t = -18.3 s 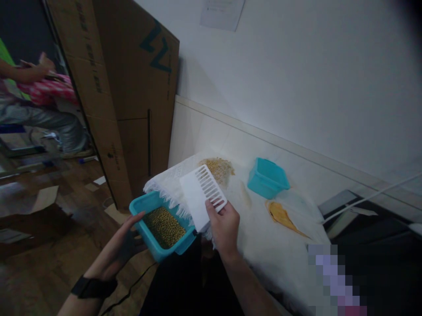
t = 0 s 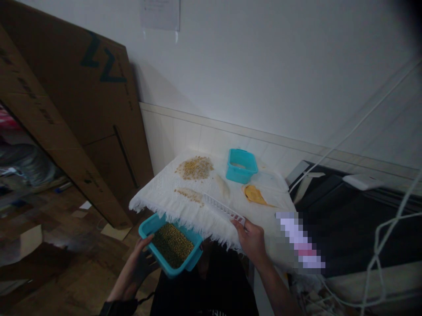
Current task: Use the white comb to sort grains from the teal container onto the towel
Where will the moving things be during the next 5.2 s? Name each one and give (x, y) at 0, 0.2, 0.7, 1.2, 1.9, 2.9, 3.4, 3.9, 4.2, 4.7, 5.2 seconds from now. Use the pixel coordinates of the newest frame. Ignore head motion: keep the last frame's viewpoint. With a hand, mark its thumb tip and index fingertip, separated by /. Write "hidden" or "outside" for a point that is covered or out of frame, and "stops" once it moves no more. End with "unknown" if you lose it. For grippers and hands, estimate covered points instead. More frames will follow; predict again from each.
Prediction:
white slotted plastic comb: (222, 211) (222, 213) (217, 209) (219, 207) (215, 209) (220, 217) (210, 222) (212, 203) (211, 205) (209, 206) (204, 206)
right hand: (234, 218)/(230, 220) (232, 220)/(228, 222) (229, 216)/(224, 217) (230, 214)/(227, 217) (227, 215)/(223, 219) (230, 222)/(227, 226) (223, 226)/(217, 227) (222, 215)/(220, 221) (219, 217)/(219, 224) (217, 217)/(217, 225) (212, 217)/(212, 223)

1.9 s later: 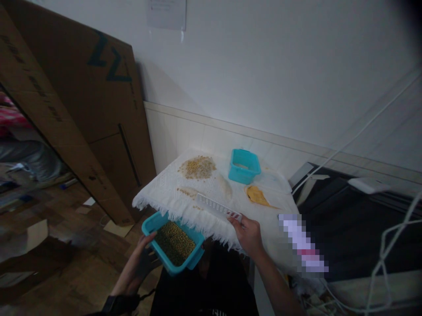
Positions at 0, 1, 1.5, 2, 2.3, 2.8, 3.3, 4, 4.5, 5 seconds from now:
white slotted plastic comb: (218, 209) (222, 217) (212, 221) (215, 203) (213, 205) (211, 205) (206, 205) (211, 202) (218, 201) (216, 201)
right hand: (229, 215)/(225, 218) (232, 222)/(228, 226) (225, 225)/(219, 226) (224, 215)/(222, 221) (222, 217)/(221, 223) (219, 217)/(219, 224) (214, 216)/(213, 223) (218, 215)/(215, 219) (224, 213)/(223, 215) (223, 213)/(221, 216)

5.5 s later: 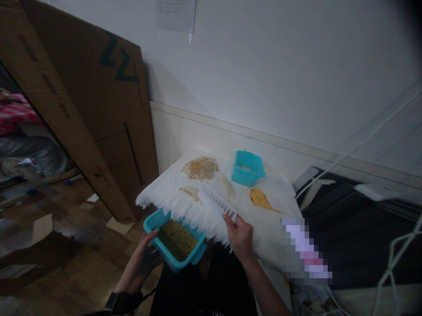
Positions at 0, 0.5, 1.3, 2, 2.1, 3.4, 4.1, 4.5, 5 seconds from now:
white slotted plastic comb: (218, 203) (215, 206) (208, 205) (202, 204) (201, 204) (208, 198) (204, 198) stops
right hand: (224, 214)/(222, 217) (221, 218)/(219, 222) (216, 215)/(214, 220) (212, 213)/(210, 219) (210, 215)/(208, 221) (214, 207)/(213, 216) (210, 208)/(210, 216) (210, 209)/(209, 217) (208, 210)/(208, 220)

